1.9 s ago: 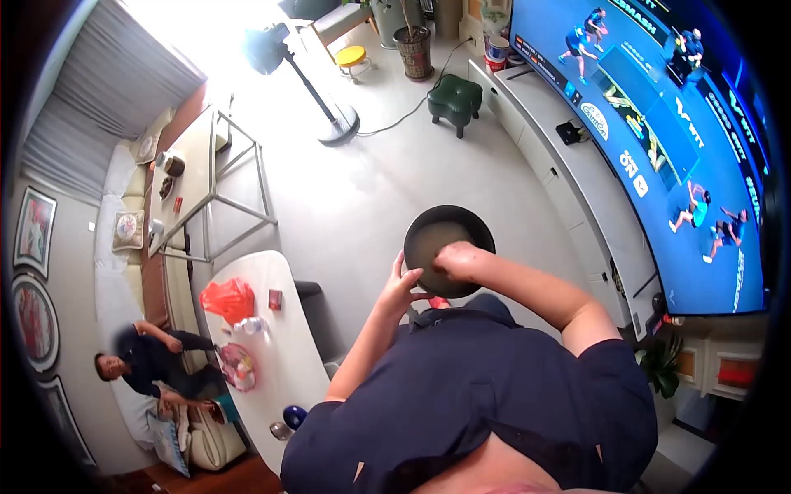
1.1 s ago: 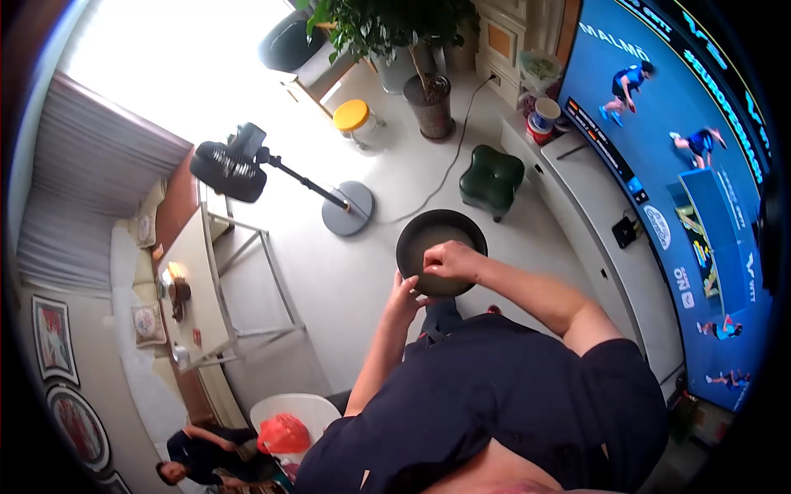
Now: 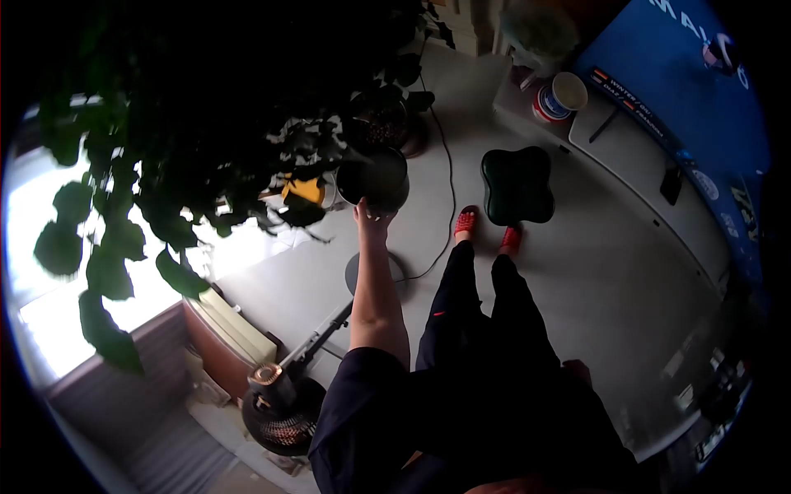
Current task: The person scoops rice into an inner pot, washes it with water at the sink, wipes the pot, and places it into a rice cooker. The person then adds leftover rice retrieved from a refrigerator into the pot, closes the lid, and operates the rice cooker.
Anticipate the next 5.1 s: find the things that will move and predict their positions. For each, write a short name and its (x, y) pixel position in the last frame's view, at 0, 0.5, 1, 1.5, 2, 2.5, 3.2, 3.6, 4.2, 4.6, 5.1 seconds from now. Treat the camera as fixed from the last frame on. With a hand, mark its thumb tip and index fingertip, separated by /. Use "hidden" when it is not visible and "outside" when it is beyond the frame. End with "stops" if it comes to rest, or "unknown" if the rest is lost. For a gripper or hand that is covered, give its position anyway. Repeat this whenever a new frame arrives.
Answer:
dark rice cooker inner pot: (372, 180) (372, 155) (365, 157) stops
left hand: (376, 204)/(363, 196) (354, 155)/(360, 157) (347, 154)/(354, 161) (347, 153)/(349, 164) (347, 154)/(350, 167) (349, 153)/(349, 165) (351, 148)/(347, 163) (349, 147)/(348, 156) (346, 144)/(347, 150) (345, 169)/(349, 150) (349, 145)/(348, 153)
right hand: (562, 369)/(563, 365) (528, 391)/(524, 392) stops

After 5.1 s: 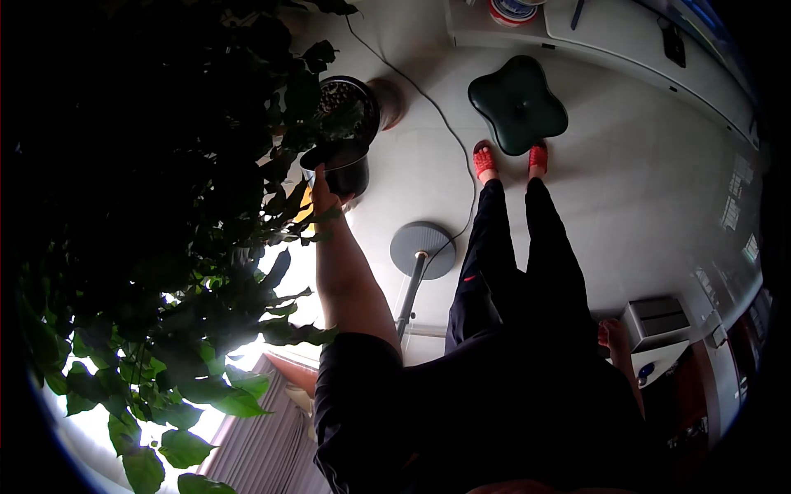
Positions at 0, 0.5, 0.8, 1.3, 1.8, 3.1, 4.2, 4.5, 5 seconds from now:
dark rice cooker inner pot: (337, 165) (361, 187) (510, 224) (692, 310) (723, 328) hidden hidden hidden hidden
left hand: (319, 164)/(326, 168) (359, 214)/(363, 198) (483, 268)/(496, 227) (692, 313)/(695, 280) (733, 323)/(734, 304) unknown
right hand: (605, 322)/(601, 323) (609, 331)/(606, 331) (602, 339)/(599, 339) (705, 350)/(703, 345) (716, 366)/(716, 363) (739, 356)/(739, 354) unknown

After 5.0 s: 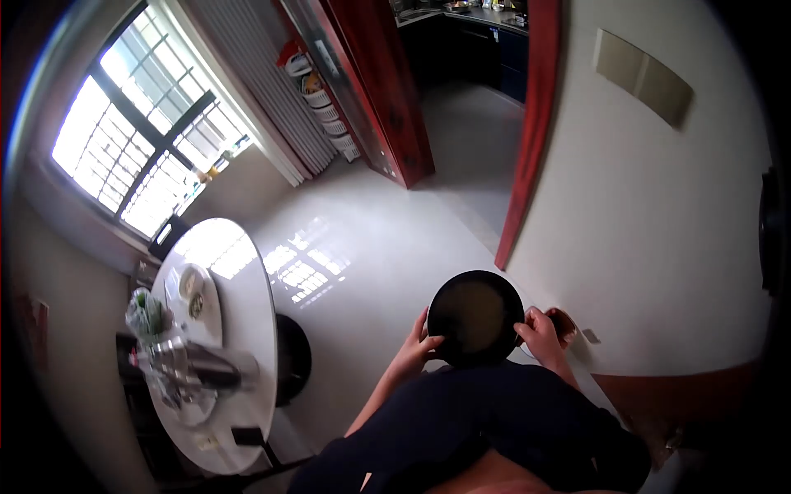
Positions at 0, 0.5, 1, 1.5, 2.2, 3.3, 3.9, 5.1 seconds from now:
dark rice cooker inner pot: (476, 319) (425, 141) (492, 77) (463, 35) (431, 10) (388, 11) stops
metal faucet lever handle: hidden hidden hidden hidden outside (399, 2) stops
left hand: (441, 337)/(431, 312) (398, 137)/(402, 140) (472, 64)/(474, 78) (452, 33)/(450, 39) (425, 8)/(422, 15) (389, 9)/(381, 17) (386, 13)/(379, 21) (386, 14)/(387, 17)
right hand: (515, 324)/(524, 327) (455, 149)/(463, 150) (513, 87)/(518, 88) (479, 35)/(482, 35) (456, 9)/(457, 10) (403, 9)/(402, 9) stops

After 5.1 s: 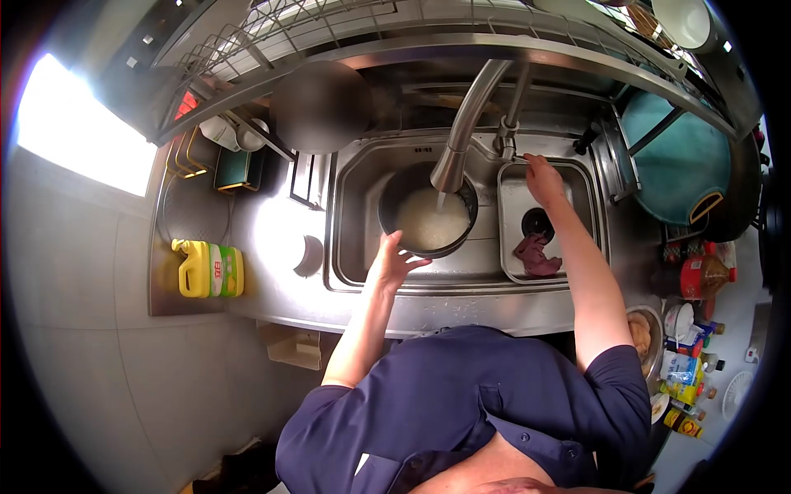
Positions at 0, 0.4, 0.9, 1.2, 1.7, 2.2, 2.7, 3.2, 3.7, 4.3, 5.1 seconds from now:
dark rice cooker inner pot: (428, 211) (442, 217) (443, 217) (426, 232) (411, 234) (406, 247) (403, 244) (400, 243) (401, 244) (418, 218) (441, 208)
left hand: (396, 232)/(405, 225) (411, 238)/(403, 218) (415, 243)/(398, 220) (409, 265)/(373, 232) (401, 271)/(358, 237) (407, 283)/(357, 248) (407, 283)/(356, 244) (409, 283)/(355, 240) (408, 281)/(359, 240) (394, 247)/(387, 230) (413, 233)/(411, 217)
right hand: (531, 168)/(527, 156) (530, 165)/(526, 156) (530, 145)/(536, 140) (522, 189)/(528, 188) (456, 234)/(458, 247) (445, 255)/(447, 259) (442, 252)/(442, 253) (437, 251)/(438, 252) (438, 251)/(438, 248) (531, 153)/(533, 146) (529, 160)/(528, 157)

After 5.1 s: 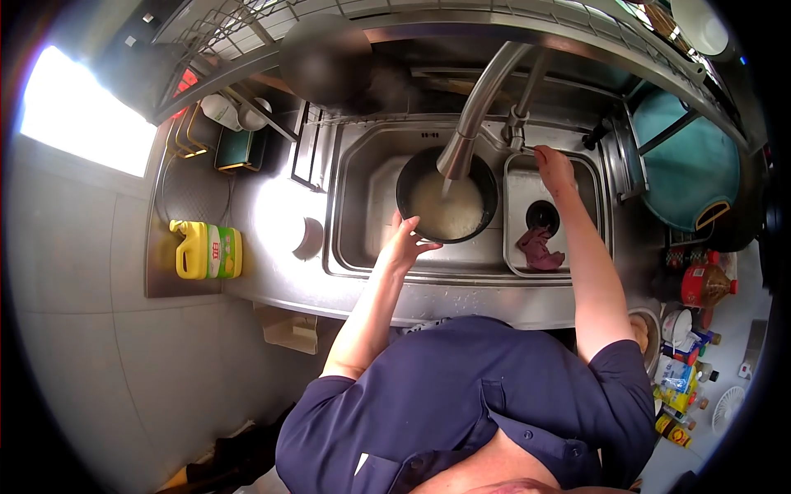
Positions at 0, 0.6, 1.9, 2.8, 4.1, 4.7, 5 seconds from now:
dark rice cooker inner pot: (446, 195) (453, 196) (458, 245) (451, 231) (446, 209) (431, 220) (409, 246)
left hand: (416, 220)/(414, 203) (416, 220)/(424, 199) (421, 266)/(414, 228) (417, 252)/(422, 232) (413, 229)/(414, 219) (397, 243)/(393, 223) (382, 281)/(361, 253)
right hand: (538, 151)/(537, 149) (539, 136)/(538, 136) (472, 254)/(468, 249) (470, 229)/(473, 222) (543, 141)/(544, 140) (542, 132)/(542, 131) (540, 152)/(543, 148)

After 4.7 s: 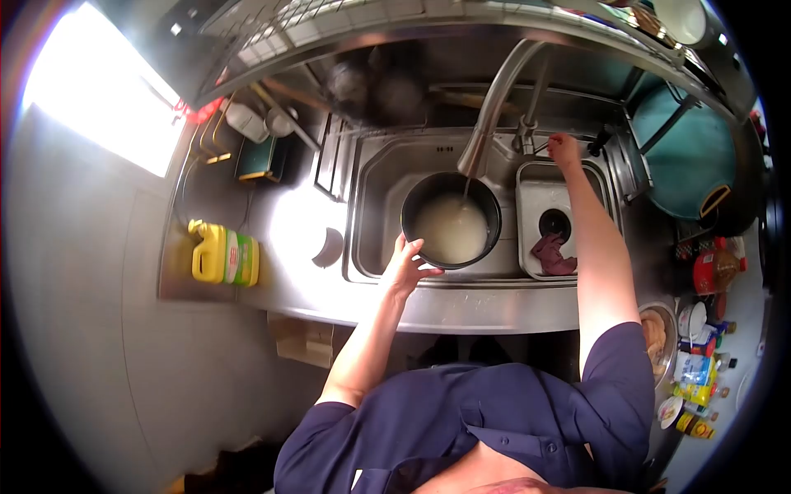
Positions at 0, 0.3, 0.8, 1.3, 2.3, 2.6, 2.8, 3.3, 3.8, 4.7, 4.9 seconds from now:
dark rice cooker inner pot: (451, 221) (431, 244) (426, 256) (421, 263) (314, 454) (325, 455) (327, 442) outside outside outside outside
yellow, white and purple patterned cloth: hidden (175, 488) (175, 488) (175, 488) (175, 488) (175, 488) (175, 488) (175, 488) (175, 488) outside outside
left hand: (420, 241)/(414, 226) (406, 277)/(384, 255) (422, 291)/(370, 271) (419, 292)/(366, 280) (318, 484)/(313, 463) (324, 481)/(332, 463) (327, 471)/(334, 451) outside outside outside outside
right hand: (550, 140)/(549, 139) (549, 159)/(551, 156) (521, 239)/(517, 242) (540, 235)/(537, 237) (380, 394)/(378, 392) (357, 394)/(356, 391) (362, 382)/(364, 380) (294, 458)/(272, 445) outside outside outside

